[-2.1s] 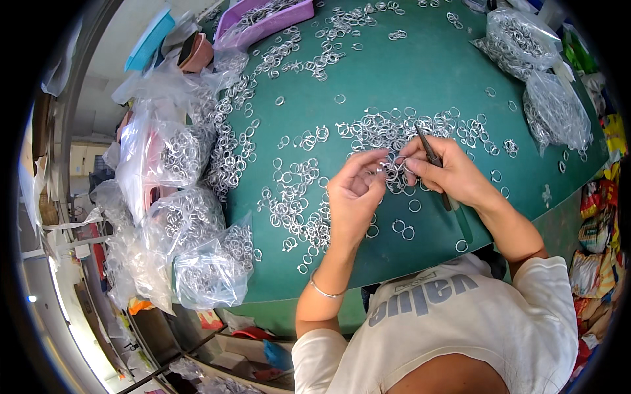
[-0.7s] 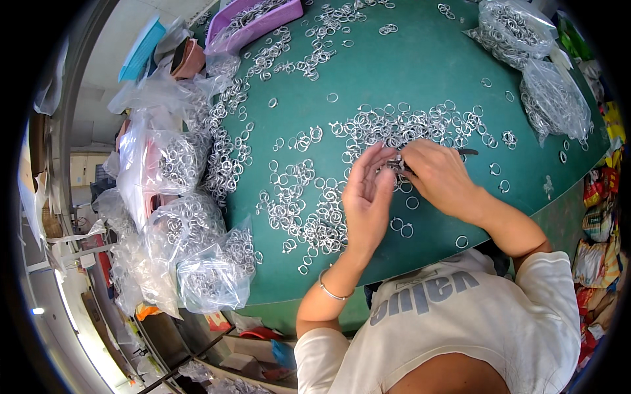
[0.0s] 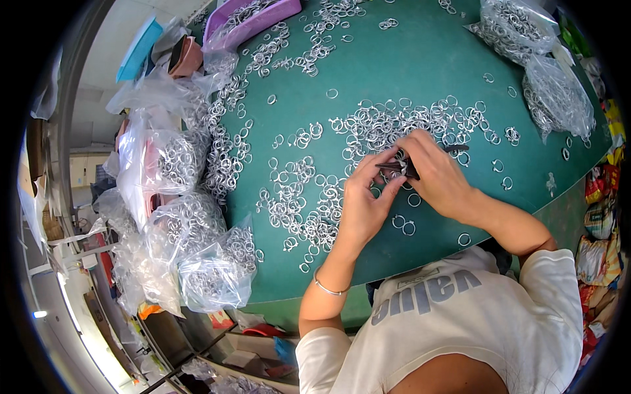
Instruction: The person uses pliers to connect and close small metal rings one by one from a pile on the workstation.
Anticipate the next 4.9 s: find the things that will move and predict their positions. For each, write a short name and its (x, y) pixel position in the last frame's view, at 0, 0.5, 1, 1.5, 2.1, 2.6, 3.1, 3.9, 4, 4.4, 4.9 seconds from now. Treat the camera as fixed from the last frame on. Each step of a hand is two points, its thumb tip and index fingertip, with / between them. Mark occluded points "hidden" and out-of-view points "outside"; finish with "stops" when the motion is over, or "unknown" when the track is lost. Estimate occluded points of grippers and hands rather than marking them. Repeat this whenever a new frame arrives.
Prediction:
green-handled needle-nose pliers: (416, 165) (414, 165) (413, 163) (408, 164) (441, 129) (426, 155) (426, 165) (435, 157) (433, 163) (433, 161) (431, 167)
small cluster of linked silver rings: (402, 167) (398, 168) (398, 166) (394, 166) (369, 155) (390, 165) (392, 164) (392, 162) (393, 162) (389, 158) (392, 163)
left hand: (397, 179)/(395, 155) (401, 178)/(400, 153) (401, 174)/(400, 152) (405, 178)/(400, 152) (364, 156)/(375, 141) (383, 167)/(390, 152) (386, 173)/(386, 165) (385, 170)/(386, 160) (385, 170)/(387, 161) (380, 165)/(383, 157) (386, 170)/(386, 159)
right hand: (409, 177)/(401, 147) (406, 173)/(414, 159) (412, 162)/(415, 151) (411, 156)/(417, 158) (414, 139)/(417, 140) (399, 159)/(396, 162) (410, 164)/(406, 149) (407, 164)/(405, 162) (404, 168)/(403, 165) (406, 158)/(410, 154) (402, 167)/(399, 159)

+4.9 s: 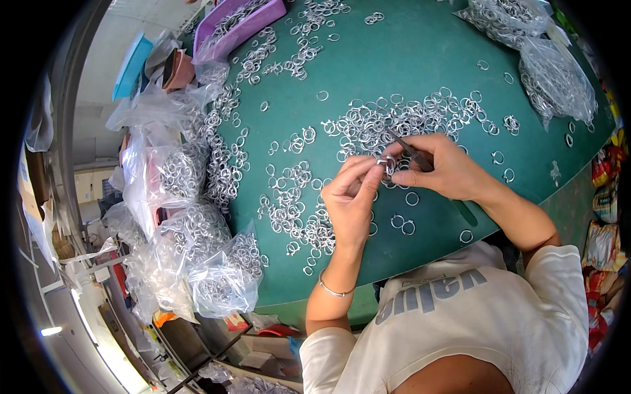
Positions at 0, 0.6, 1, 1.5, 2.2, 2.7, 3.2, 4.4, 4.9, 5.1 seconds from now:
green-handled needle-nose pliers: (426, 165) (435, 156) (431, 162) (430, 169) (438, 158) (438, 159) (435, 166) (436, 160) stops
small cluster of linked silver rings: (385, 164) (391, 169) (399, 172) (393, 169) (378, 170) (393, 171) (384, 172) (398, 171) (400, 173) (390, 169)
left hand: (380, 171)/(379, 160) (384, 176)/(381, 166) (389, 179)/(388, 177) (390, 179)/(387, 177) (375, 171)/(378, 171) (380, 177)/(379, 176) (372, 172)/(371, 171) (401, 181)/(395, 164) (399, 178)/(389, 168) (391, 175)/(381, 164)
right hand: (396, 168)/(393, 159) (405, 156)/(408, 151) (406, 160)/(411, 149) (405, 160)/(408, 150) (404, 157)/(397, 147) (404, 166)/(403, 160) (404, 166)/(407, 160) (405, 158)/(413, 169) (406, 158)/(419, 165) (403, 162)/(413, 161)

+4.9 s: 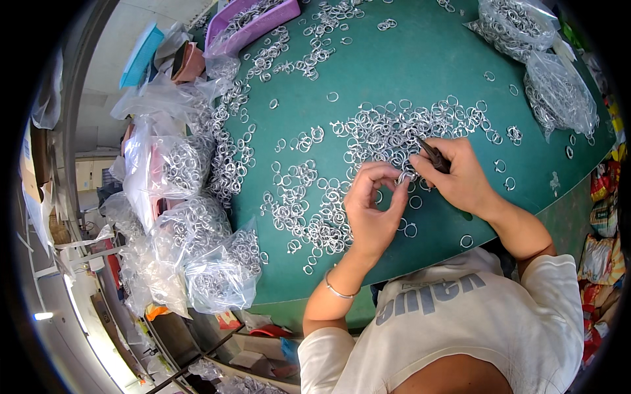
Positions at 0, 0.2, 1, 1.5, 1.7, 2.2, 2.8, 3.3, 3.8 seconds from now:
green-handled needle-nose pliers: (442, 164) (440, 165) (441, 165) (440, 174) (439, 176) (435, 182) (442, 168) (435, 168) (424, 172)
small cluster of linked silver rings: (406, 175) (397, 172) (399, 172) (398, 174) (400, 174) (399, 179) (403, 166) (392, 166) (401, 175)
left hand: (405, 181)/(396, 170) (398, 177)/(388, 166) (397, 176)/(395, 162) (405, 183)/(399, 160) (400, 180)/(397, 167) (389, 172)/(393, 170) (396, 174)/(398, 170) (385, 170)/(387, 159) (392, 176)/(396, 165)
right hand: (413, 161)/(425, 169) (410, 164)/(420, 164) (411, 167)/(412, 158) (409, 172)/(412, 163) (408, 174)/(412, 165) (407, 184)/(409, 178) (410, 168)/(415, 157) (405, 173)/(414, 158) (409, 184)/(411, 167)

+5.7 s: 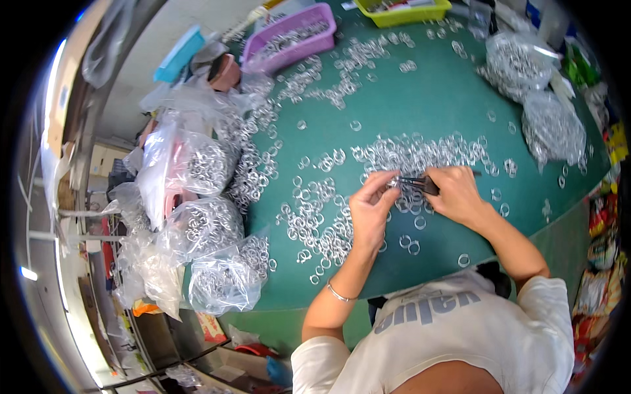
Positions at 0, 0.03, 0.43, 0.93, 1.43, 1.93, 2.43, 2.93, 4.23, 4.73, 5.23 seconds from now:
green-handled needle-nose pliers: (432, 184) (435, 182) (431, 181) (434, 184) (436, 188) (441, 185) (437, 187) (437, 190) (451, 169) (478, 169) (465, 165)
small cluster of linked silver rings: (394, 182) (394, 182) (398, 184) (403, 190) (407, 190) (392, 190) (409, 193) (392, 189) hidden hidden hidden
bunch of tangled silver rings: hidden hidden hidden hidden hidden hidden hidden hidden hidden (339, 246) (305, 230)
left hand: (400, 191)/(399, 175) (397, 189)/(396, 173) (391, 184)/(402, 182) (399, 189)/(404, 181) (403, 197)/(402, 187) (389, 189)/(393, 185) (403, 193)/(405, 186) (385, 184)/(389, 184) (389, 202)/(388, 188) (349, 254)/(341, 237) (297, 233)/(297, 219)
right hand: (423, 186)/(431, 182) (426, 184)/(433, 179) (408, 176)/(402, 183) (410, 189)/(411, 189) (415, 189)/(421, 182) (418, 193)/(421, 186) (416, 196)/(414, 197) (416, 194)/(421, 185) (441, 170)/(437, 154) (456, 168)/(460, 163) (447, 167)/(463, 173)

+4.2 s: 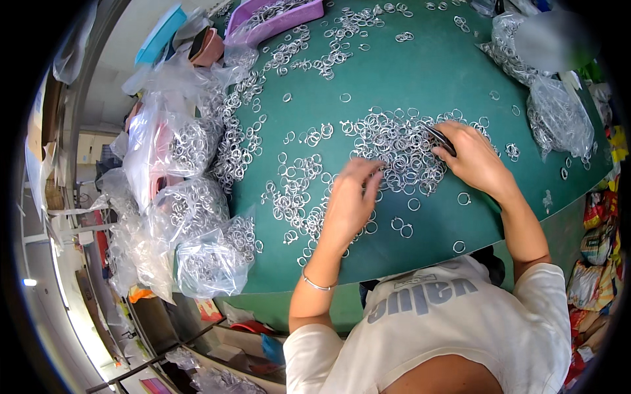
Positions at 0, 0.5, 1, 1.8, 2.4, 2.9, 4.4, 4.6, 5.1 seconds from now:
green-handled needle-nose pliers: (450, 148) (479, 150) (465, 144) (386, 158) (390, 156) (367, 160) (381, 173) (381, 178) (388, 176)
bunch of tangled silver rings: hidden (327, 225) (290, 209) (326, 207) (324, 190) (339, 176) (350, 195) (348, 195) (348, 189)
left hand: (380, 179)/(380, 164) (337, 233)/(328, 216) (281, 212)/(281, 196) (325, 209)/(321, 188) (323, 193)/(317, 170) (332, 183)/(331, 161) (355, 198)/(346, 186) (351, 200)/(343, 187) (349, 200)/(342, 192)
right hand: (438, 148)/(435, 130) (455, 146)/(460, 142) (445, 144)/(462, 152) (368, 172)/(366, 166) (369, 169)/(364, 168) (344, 169)/(349, 167) (362, 191)/(356, 181) (358, 193)/(359, 188) (357, 186)/(361, 179)

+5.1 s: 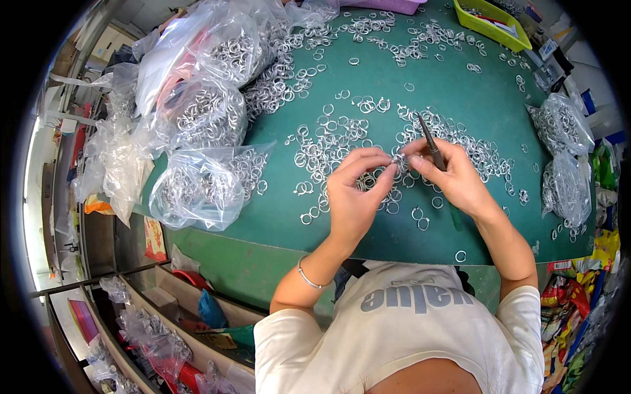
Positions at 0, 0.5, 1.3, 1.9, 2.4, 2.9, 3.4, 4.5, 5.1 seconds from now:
green-handled needle-nose pliers: (440, 164) (427, 180) (429, 193) (427, 200) (437, 195) (451, 186) (451, 193) (460, 221) (459, 218)
bunch of tangled silver rings: (398, 161) (405, 174) (420, 192) (420, 197) (406, 183) (421, 187) (422, 187) (430, 218) (426, 221)
left hand: (395, 171)/(392, 161) (398, 181)/(394, 166) (420, 202)/(423, 178) (421, 208)/(425, 184) (409, 189)/(412, 172) (412, 187)/(418, 177) (413, 192)/(416, 189) (421, 222)/(422, 219) (417, 225)/(418, 221)
right hand: (410, 160)/(411, 157) (412, 186)/(428, 177) (428, 186)/(432, 182) (425, 199)/(435, 195) (437, 198)/(441, 190) (428, 185)/(423, 187) (434, 187)/(438, 181) (432, 219)/(445, 216) (431, 219)/(439, 215)

